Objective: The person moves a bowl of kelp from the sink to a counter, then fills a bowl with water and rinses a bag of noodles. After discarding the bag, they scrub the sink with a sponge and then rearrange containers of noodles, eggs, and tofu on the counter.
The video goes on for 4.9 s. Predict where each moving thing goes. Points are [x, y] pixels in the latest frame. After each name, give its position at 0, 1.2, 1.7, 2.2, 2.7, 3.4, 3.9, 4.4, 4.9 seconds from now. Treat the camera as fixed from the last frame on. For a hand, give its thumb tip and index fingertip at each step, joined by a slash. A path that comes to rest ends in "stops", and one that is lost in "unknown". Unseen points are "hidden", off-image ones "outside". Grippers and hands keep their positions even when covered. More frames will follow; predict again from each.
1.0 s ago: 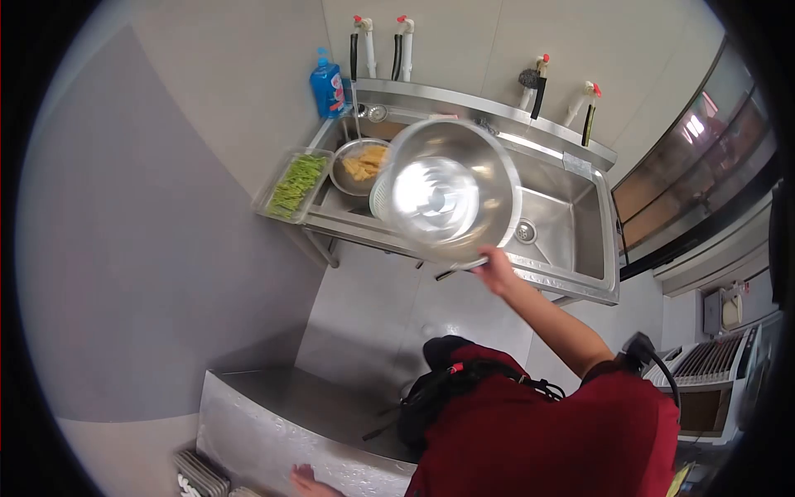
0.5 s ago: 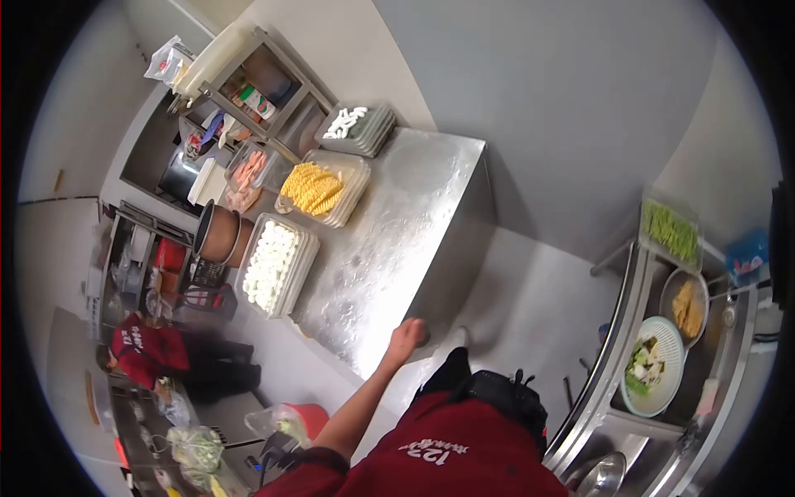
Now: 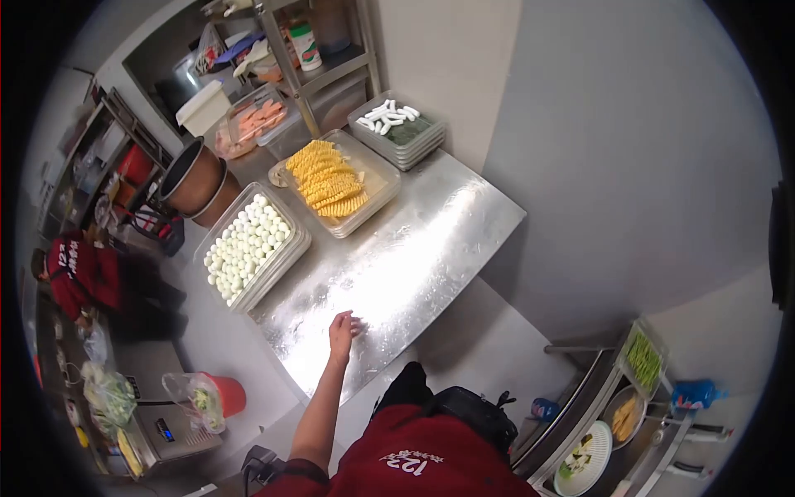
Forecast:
stacked clear containers of yellow noodles: [335, 183] [337, 180] [414, 222] [469, 184] [460, 181] stops
clear container of peeled eggs: [250, 246] [250, 246] [250, 246] [250, 246] [250, 246] [246, 248] [244, 216] [338, 185] [345, 184]
clear container of tofu skin sticks: hidden hidden hidden hidden hidden hidden [230, 272] [237, 240] [251, 247]
left hand: [349, 316]/[353, 312] [333, 361]/[330, 356] [386, 262]/[379, 258] [444, 196]/[432, 199] [311, 328]/[313, 326] [220, 301]/[220, 303] [189, 254]/[193, 261] [231, 287]/[224, 291] [250, 288]/[253, 292]
right hand: outside/[586, 496] [360, 199]/[365, 209] [465, 252]/[461, 255] [512, 204]/[507, 209] [480, 234]/[481, 240] [278, 218]/[286, 206] [300, 198]/[300, 198] [362, 212]/[358, 205] [382, 210]/[378, 202]

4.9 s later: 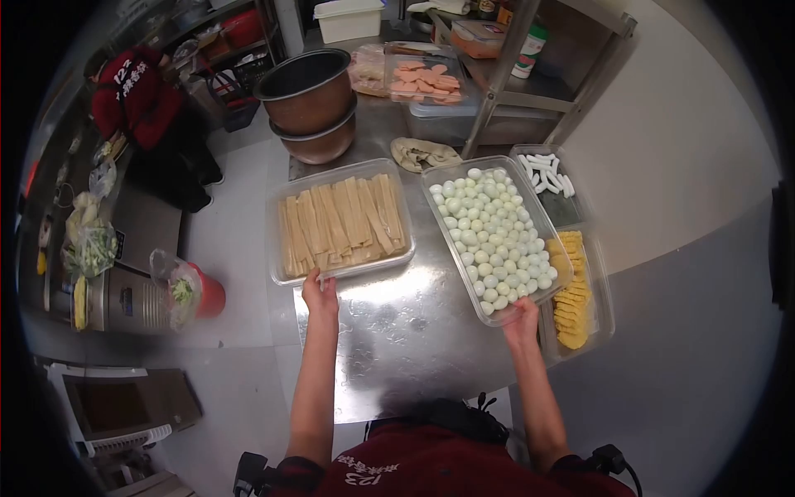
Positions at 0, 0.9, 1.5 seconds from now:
clear container of peeled eggs: [494, 239] [473, 216] [473, 216]
left hand: [316, 268]/[315, 270] [301, 261]/[304, 264] [301, 250]/[302, 242]
right hand: [518, 302]/[514, 282] [485, 268]/[480, 269] [484, 319]/[475, 318]

